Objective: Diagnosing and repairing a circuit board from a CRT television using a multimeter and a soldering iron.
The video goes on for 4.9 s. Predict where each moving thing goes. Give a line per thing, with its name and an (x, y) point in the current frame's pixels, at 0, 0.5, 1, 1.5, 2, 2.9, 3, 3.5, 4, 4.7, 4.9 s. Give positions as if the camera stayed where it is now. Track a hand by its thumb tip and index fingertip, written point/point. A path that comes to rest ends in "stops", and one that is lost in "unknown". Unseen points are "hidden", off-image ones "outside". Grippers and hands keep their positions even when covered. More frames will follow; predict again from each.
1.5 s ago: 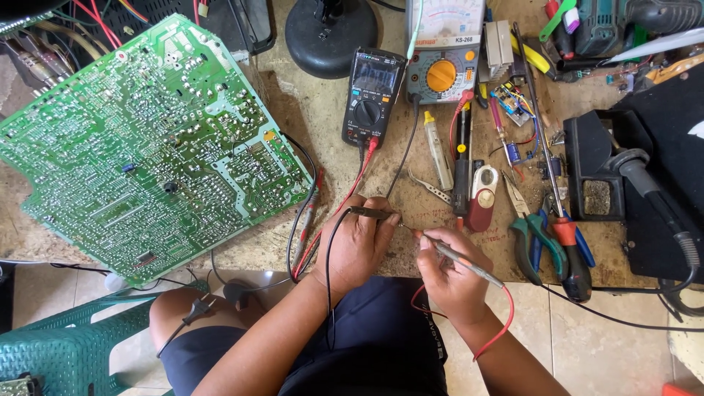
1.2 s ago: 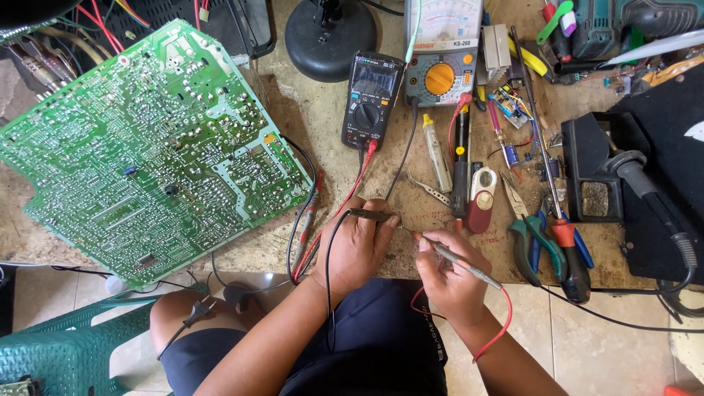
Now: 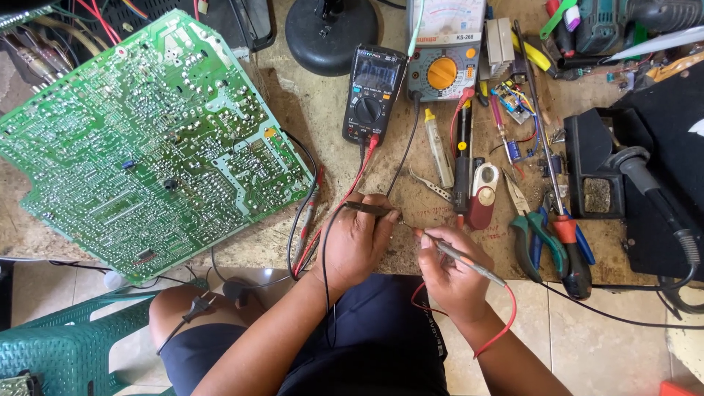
black multimeter probe: (367, 208) (347, 222) (352, 225) (354, 227) stops
left hand: (399, 214)/(389, 206) (384, 227)/(376, 219) (383, 232)/(375, 224) (384, 232)/(377, 223) stops
right hand: (428, 238)/(426, 234) (422, 247)/(421, 243) (419, 249)/(417, 243) stops

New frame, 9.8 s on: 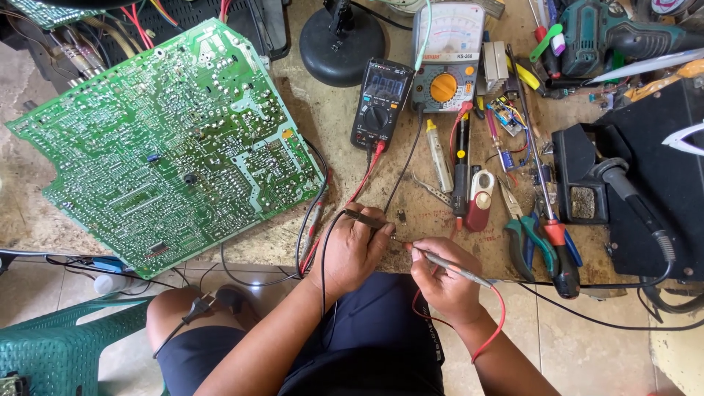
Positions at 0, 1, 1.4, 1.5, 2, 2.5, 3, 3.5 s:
black multimeter probe: (365, 219) (368, 224) (332, 231) (328, 235) (319, 254) (315, 264) (317, 256) (310, 266)
grey multimeter probe with red lead: (449, 265) (457, 271) (409, 303) (402, 304) (377, 306) (373, 316) (382, 321) (364, 311)
left hand: (393, 228)/(385, 221) (398, 225)/(396, 215) (383, 241)/(370, 236) (382, 246)/(363, 235) (374, 265)/(352, 253) (373, 275)/(350, 262) (367, 264)/(348, 251) (366, 266)/(340, 254)
right hand: (416, 249)/(415, 247) (426, 247)/(426, 235) (393, 273)/(395, 263) (387, 276)/(384, 267) (444, 84)/(443, 90) (436, 83)/(442, 86) (383, 309)/(367, 298) (473, 112)/(462, 107)

